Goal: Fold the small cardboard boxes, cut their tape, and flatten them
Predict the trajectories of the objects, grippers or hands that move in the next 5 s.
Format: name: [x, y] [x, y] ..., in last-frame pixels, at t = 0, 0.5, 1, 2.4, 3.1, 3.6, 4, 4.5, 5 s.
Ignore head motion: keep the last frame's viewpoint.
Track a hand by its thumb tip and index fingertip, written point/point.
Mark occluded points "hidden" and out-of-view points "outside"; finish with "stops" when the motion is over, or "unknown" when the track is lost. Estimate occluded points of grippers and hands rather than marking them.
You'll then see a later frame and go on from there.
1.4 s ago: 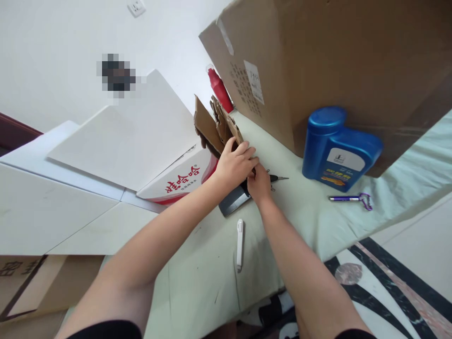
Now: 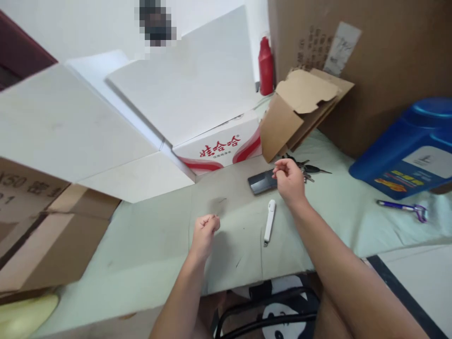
small brown cardboard box: [56, 249] [56, 249] [56, 249] [192, 223] [225, 241] [227, 241] [229, 226] [235, 215] [223, 215]
left hand: [220, 217]/[207, 231] [148, 233]/[149, 248] [118, 253]/[121, 267] [129, 257]/[141, 258] [172, 242]/[174, 237] [164, 230]/[145, 254] [172, 244]/[182, 230] [201, 245]/[192, 211] [189, 239]/[196, 216]
right hand: [277, 171]/[274, 165] [225, 220]/[223, 216] [53, 274]/[44, 277] [202, 237]/[194, 243] [233, 245]/[236, 244] [244, 234]/[228, 213] [246, 231]/[222, 200] [249, 218]/[238, 206] [232, 231]/[235, 222]

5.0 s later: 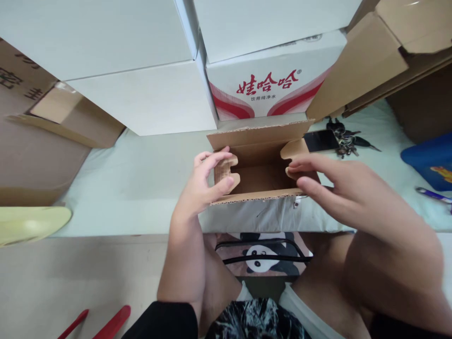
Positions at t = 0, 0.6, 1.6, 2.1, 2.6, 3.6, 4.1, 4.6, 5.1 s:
small brown cardboard box: [261, 165] [258, 162] [261, 187] [263, 170] [261, 178] [269, 175] [270, 165] [270, 166] [260, 164]
white utility knife: [297, 201] [297, 201] [297, 201] [297, 201] [297, 201] [297, 201] [375, 136] [361, 145] [324, 170]
left hand: [235, 178]/[234, 158] [237, 175]/[205, 134] [222, 176]/[228, 153] unknown
right hand: [298, 178]/[290, 172] [290, 158]/[308, 113] [296, 161]/[287, 151] [314, 183]/[297, 136] [293, 159]/[287, 146] [297, 178]/[302, 169] [364, 126]/[365, 128] [325, 148]/[342, 137] [302, 164]/[301, 171]

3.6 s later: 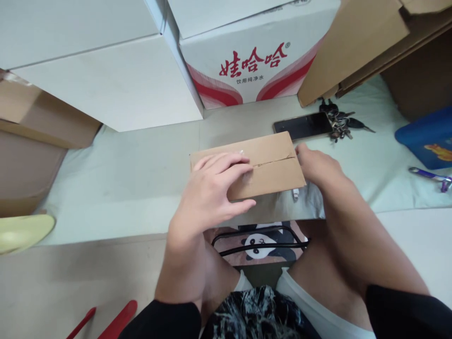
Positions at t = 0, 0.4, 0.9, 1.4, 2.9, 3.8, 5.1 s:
small brown cardboard box: [253, 167] [252, 155] [253, 157] [246, 155] [246, 154] [247, 155] [250, 157]
white utility knife: [296, 192] [370, 112] [356, 124] [314, 157] [300, 162] [304, 159] [312, 176]
left hand: [253, 198]/[254, 172] [253, 187]/[253, 161] [258, 189]/[259, 172] [256, 186]/[258, 172] [257, 187]/[258, 176] stops
right hand: [289, 166]/[294, 158] [358, 105]/[359, 106] [314, 132]/[333, 118] [288, 153]/[289, 160] [274, 158]/[275, 169] [281, 146]/[281, 166] [305, 133]/[298, 127]

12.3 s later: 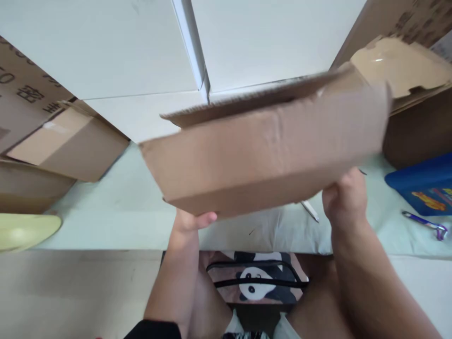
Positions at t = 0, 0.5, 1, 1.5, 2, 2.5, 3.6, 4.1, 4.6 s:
small brown cardboard box: [265, 151] [311, 188] [281, 199] [270, 198] [265, 188] [240, 188] [272, 142] outside outside

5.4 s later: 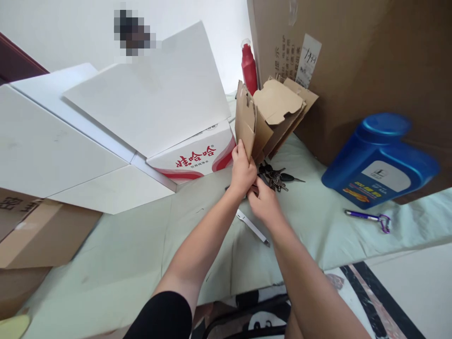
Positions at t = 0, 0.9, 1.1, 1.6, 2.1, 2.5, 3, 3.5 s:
small brown cardboard box: [246, 124] [255, 126] [256, 124] [255, 135] [255, 135] [255, 135] hidden hidden
small brown cardboard box: [48, 234] [48, 234] [48, 234] [48, 234] [48, 234] [48, 234] [48, 234] [55, 250]
left hand: [249, 158]/[243, 138] [257, 164]/[251, 148] [256, 162]/[250, 152] [210, 208]/[192, 219] [163, 245]/[153, 256] [89, 276]/[102, 280] [43, 313]/[71, 309] [33, 323]/[60, 320]
right hand: [248, 189]/[243, 179] [245, 189]/[244, 180] [244, 189]/[243, 181] [239, 193]/[236, 189] [216, 223]/[217, 216] [169, 253]/[174, 246] [51, 250]/[39, 252] [38, 252]/[45, 246]

